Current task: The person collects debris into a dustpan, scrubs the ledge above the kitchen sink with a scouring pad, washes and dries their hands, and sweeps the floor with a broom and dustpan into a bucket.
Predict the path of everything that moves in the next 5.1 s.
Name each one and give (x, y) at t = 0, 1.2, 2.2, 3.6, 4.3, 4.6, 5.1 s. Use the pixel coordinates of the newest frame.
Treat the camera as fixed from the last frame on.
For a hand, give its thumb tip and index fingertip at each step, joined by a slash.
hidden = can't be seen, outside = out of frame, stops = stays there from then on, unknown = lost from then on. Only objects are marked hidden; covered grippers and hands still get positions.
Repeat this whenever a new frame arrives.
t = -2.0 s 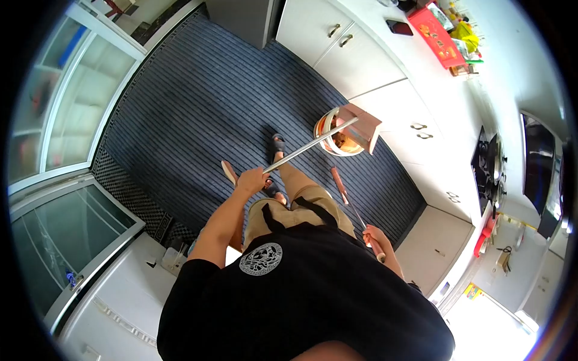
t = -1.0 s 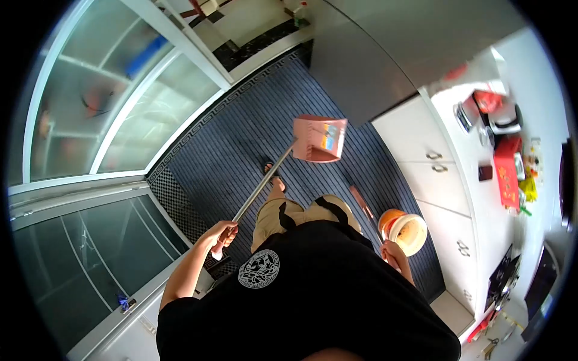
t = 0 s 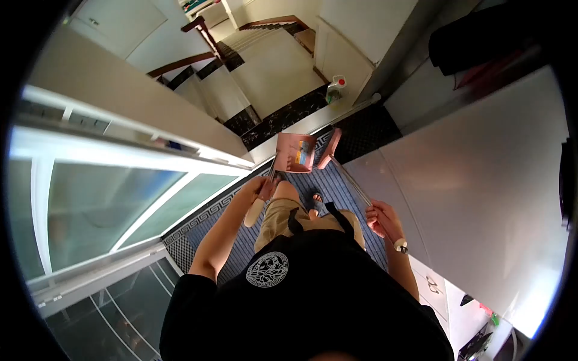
pink long-handled dustpan: (294, 153) (385, 92) (356, 82) hidden hidden hidden hidden
pink broom with metal handle: (340, 166) (415, 83) hidden hidden hidden hidden hidden
left hand: (270, 176)/(275, 182) (409, 71)/(412, 75) (244, 76)/(243, 78) (360, 258)/(357, 248) (354, 268)/(353, 266) (334, 307)/(335, 304) outside
right hand: (373, 200)/(374, 208) (428, 87)/(425, 79) (366, 93)/(364, 95) (254, 191)/(257, 189) (203, 260)/(205, 259) (194, 337)/(196, 336) outside

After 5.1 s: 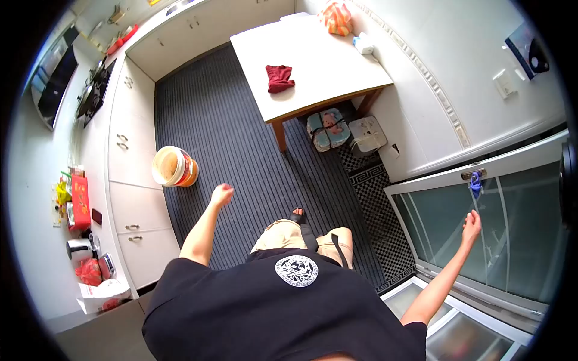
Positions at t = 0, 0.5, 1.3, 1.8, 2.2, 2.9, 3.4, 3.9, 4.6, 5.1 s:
white-framed frosted glass door: (481, 233) (503, 224) (480, 219) (456, 249) (438, 274) hidden hidden hidden hidden hidden
left hand: (232, 190)/(232, 190) (376, 131)/(375, 130) (364, 105)/(361, 105) (229, 172)/(230, 172) (211, 174)/(213, 175) (154, 175)/(156, 177) (142, 156)/(144, 157) (144, 155)/(146, 156) (170, 17)/(172, 18) outside
right hand: (469, 213)/(471, 209) (477, 192)/(488, 187) (469, 196)/(476, 190) (447, 224)/(459, 222) (435, 246)/(444, 255) (294, 171)/(303, 182) (236, 113)/(240, 119) (210, 62)/(212, 64) (248, 12)/(249, 13) outside

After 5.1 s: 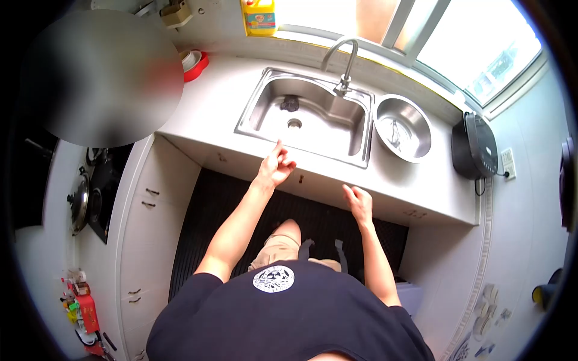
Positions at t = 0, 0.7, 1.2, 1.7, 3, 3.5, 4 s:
left hand: (279, 140)/(282, 151) (316, 96)/(322, 100) (315, 91)/(326, 96) (308, 91)/(314, 95) (320, 110)/(318, 111) (374, 158)/(373, 154) (531, 265)/(530, 271)
right hand: (347, 188)/(348, 198) (325, 92)/(328, 93) (310, 82)/(311, 83) (304, 92)/(305, 97) (332, 107)/(333, 115) (389, 184)/(389, 180) (527, 286)/(526, 284)

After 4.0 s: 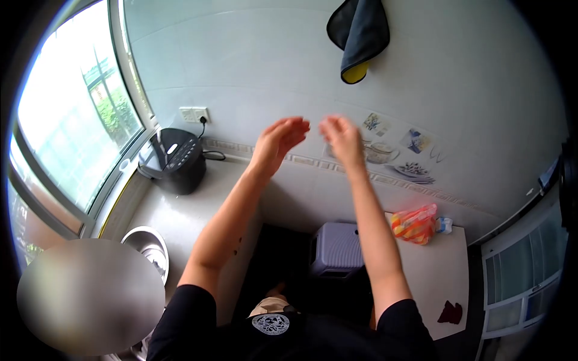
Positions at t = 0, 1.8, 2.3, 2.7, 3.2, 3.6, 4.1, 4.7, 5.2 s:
dark gray and yellow hand towel: (359, 38) (350, 36) (357, 55) (357, 55) hidden hidden hidden hidden hidden
white paper tissue: hidden hidden hidden hidden (446, 226) (485, 257) outside hidden hidden
left hand: (287, 122)/(300, 120) (353, 21)/(360, 17) (304, 213)/(305, 206) (406, 246)/(410, 244) (443, 223)/(443, 220) (480, 255)/(480, 258) unknown
right hand: (325, 122)/(323, 120) (362, 51)/(361, 52) (398, 339)/(395, 341) outside outside outside outside unknown

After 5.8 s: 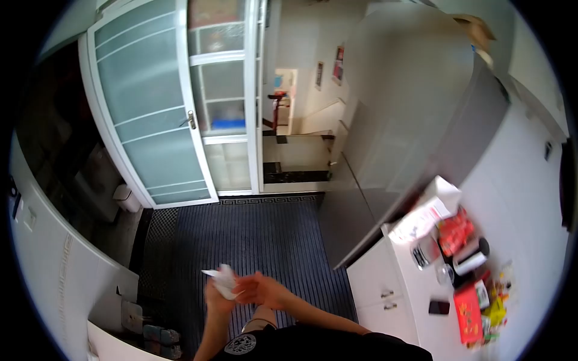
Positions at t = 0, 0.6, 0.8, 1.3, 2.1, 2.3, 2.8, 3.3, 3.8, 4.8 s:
white paper tissue: (223, 281) (313, 155) (321, 131) (298, 114) (290, 91) (277, 90) (268, 86) (226, 67) (209, 58) (175, 46)
left hand: (214, 277)/(226, 275) (300, 145)/(301, 139) (306, 128)/(308, 130) (292, 111)/(297, 114) (288, 93)/(290, 93) (275, 90)/(278, 92) (243, 83)/(245, 83) (226, 64)/(227, 65) (204, 57)/(205, 62) (173, 51)/(174, 53)
right hand: (258, 269)/(239, 277) (323, 149)/(315, 146) (326, 128)/(319, 128) (298, 115)/(295, 118) (289, 89)/(288, 89) (280, 89)/(278, 90) (269, 86)/(269, 87) (227, 68)/(226, 70) (209, 57)/(208, 58) (172, 42)/(168, 44)

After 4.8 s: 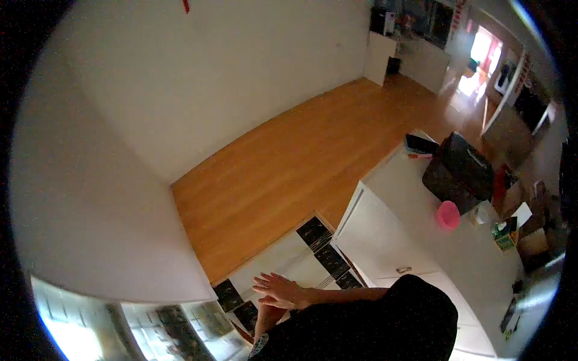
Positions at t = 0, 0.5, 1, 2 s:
white paper tissue: (295, 273) (258, 196) (275, 122) (311, 75)
left hand: (273, 299)/(278, 295) (252, 198)/(261, 198) (264, 114)/(273, 119) (314, 70)/(316, 74)
right hand: (262, 304)/(255, 286) (277, 196)/(270, 197) (369, 121)/(362, 128) (447, 152)/(444, 157)

